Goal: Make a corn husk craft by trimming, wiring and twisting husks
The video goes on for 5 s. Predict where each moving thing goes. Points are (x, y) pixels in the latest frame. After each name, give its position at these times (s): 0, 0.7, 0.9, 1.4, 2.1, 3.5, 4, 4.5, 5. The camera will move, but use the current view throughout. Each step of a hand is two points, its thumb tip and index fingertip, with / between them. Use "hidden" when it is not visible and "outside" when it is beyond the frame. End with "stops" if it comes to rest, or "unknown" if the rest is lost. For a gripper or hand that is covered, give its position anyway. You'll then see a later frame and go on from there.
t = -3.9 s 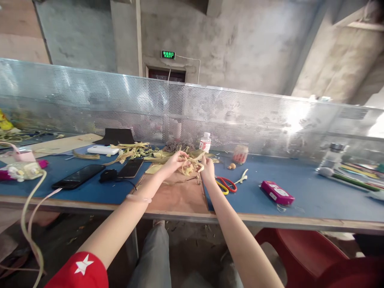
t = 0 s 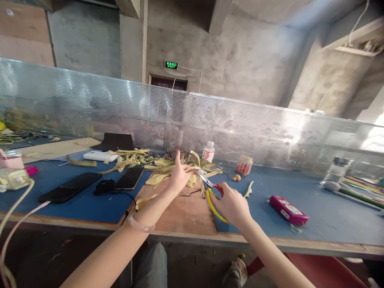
red and yellow handled scissors: (214, 189) (210, 185) (210, 185) (211, 188) (235, 199) hidden hidden hidden (233, 196)
corn husk craft piece: (194, 166) (192, 163) (193, 164) (195, 165) (142, 158) (186, 168) (182, 173) (178, 160) (182, 164)
left hand: (196, 171)/(179, 151) (195, 169)/(178, 149) (195, 169)/(177, 149) (196, 170)/(179, 149) (135, 156)/(129, 142) (180, 175)/(188, 164) (177, 178)/(183, 169) (176, 163)/(177, 160) (179, 165)/(180, 163)
right hand: (212, 193)/(220, 195) (208, 189)/(217, 190) (209, 191)/(217, 192) (212, 194)/(219, 194) (228, 201)/(238, 197) unknown

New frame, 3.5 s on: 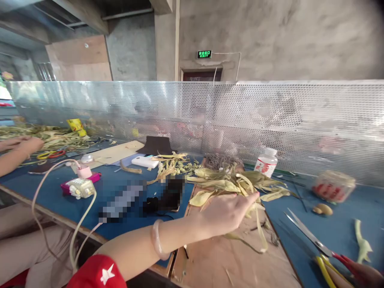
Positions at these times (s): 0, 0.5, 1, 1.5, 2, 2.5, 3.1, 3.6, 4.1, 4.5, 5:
corn husk craft piece: (255, 202) (248, 206) (238, 184) (244, 189) (247, 194) (265, 197) (266, 203) (266, 204) (271, 208) stops
left hand: (244, 209)/(259, 195) (239, 212)/(249, 199) (237, 189)/(236, 183) (239, 190)/(240, 187) (244, 196)/(245, 192) (267, 199)/(263, 203) (264, 207)/(264, 209) (270, 206)/(264, 212) (276, 212)/(271, 218) (276, 213)/(272, 219) (274, 209)/(271, 223)

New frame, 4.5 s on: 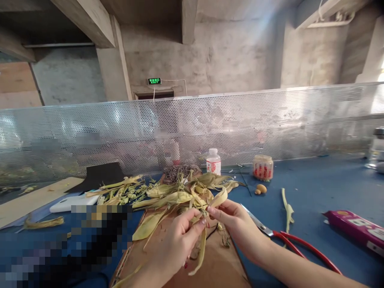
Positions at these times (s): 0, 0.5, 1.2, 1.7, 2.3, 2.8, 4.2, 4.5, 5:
corn husk craft piece: (205, 214) (202, 214) (209, 223) (205, 220) (205, 223) (206, 223) (204, 218) (199, 214) (179, 203)
left hand: (208, 219)/(210, 226) (202, 215)/(204, 234) (202, 226)/(199, 244) (200, 217)/(203, 219) (200, 218)/(203, 224) (197, 217)/(197, 222) (200, 213)/(200, 217) (193, 210)/(193, 214) (176, 204)/(175, 207)
right hand: (211, 208)/(203, 206) (211, 220)/(199, 210) (206, 235)/(208, 223) (203, 230)/(198, 202) (204, 231)/(203, 230) (206, 234)/(208, 232) (204, 226)/(202, 224) (200, 232)/(204, 228) (184, 203)/(185, 213)

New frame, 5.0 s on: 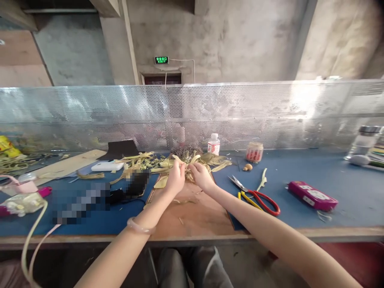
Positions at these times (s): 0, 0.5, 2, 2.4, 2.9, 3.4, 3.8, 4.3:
corn husk craft piece: (186, 164) (187, 164) (195, 168) (196, 171) (196, 169) (197, 169) (196, 170) (194, 169)
left hand: (184, 165)/(184, 167) (185, 163)/(184, 165) (196, 174)/(196, 171) (196, 176)/(195, 176) (196, 177)/(195, 173) stops
right hand: (190, 164)/(190, 170) (192, 164)/(188, 168) (199, 170)/(197, 174) (198, 170)/(195, 174) (199, 167)/(197, 172) (199, 169)/(198, 173) (197, 171)/(196, 173) (196, 170)/(197, 177)

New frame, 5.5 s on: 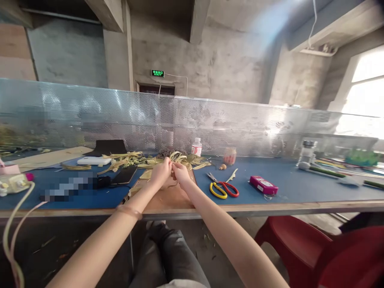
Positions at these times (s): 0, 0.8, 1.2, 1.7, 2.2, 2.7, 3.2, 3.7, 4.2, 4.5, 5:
corn husk craft piece: (173, 161) (178, 171) (178, 172) (177, 173) (178, 173) (182, 172) stops
left hand: (171, 164)/(171, 164) (176, 171)/(176, 171) (175, 172)/(175, 171) (174, 171)/(176, 172) (175, 171)/(174, 177) (179, 177)/(181, 178) (180, 178)/(180, 179) (179, 175)/(180, 177) (182, 178)/(181, 175) stops
right hand: (171, 164)/(170, 168) (176, 176)/(177, 172) (178, 178)/(177, 174) (175, 180)/(177, 178) (180, 179)/(181, 178) (181, 177)/(182, 173) (182, 176)/(181, 178) (183, 175)/(181, 178) (187, 172)/(183, 171) stops

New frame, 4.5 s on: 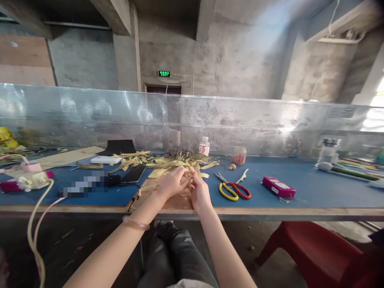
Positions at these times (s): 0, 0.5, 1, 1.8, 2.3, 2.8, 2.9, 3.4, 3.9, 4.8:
corn husk craft piece: (192, 171) (192, 172) (193, 172) (185, 165) (191, 170) (191, 169) (191, 169) (191, 170) (194, 174) (197, 171)
right hand: (194, 172)/(190, 171) (194, 173)/(190, 171) (196, 173)/(191, 171) (190, 175)/(187, 168) (197, 175)/(193, 177) (196, 175)/(193, 177) (195, 175)/(192, 177) (194, 174)/(191, 179) (198, 174)/(196, 178) (198, 174)/(194, 175)

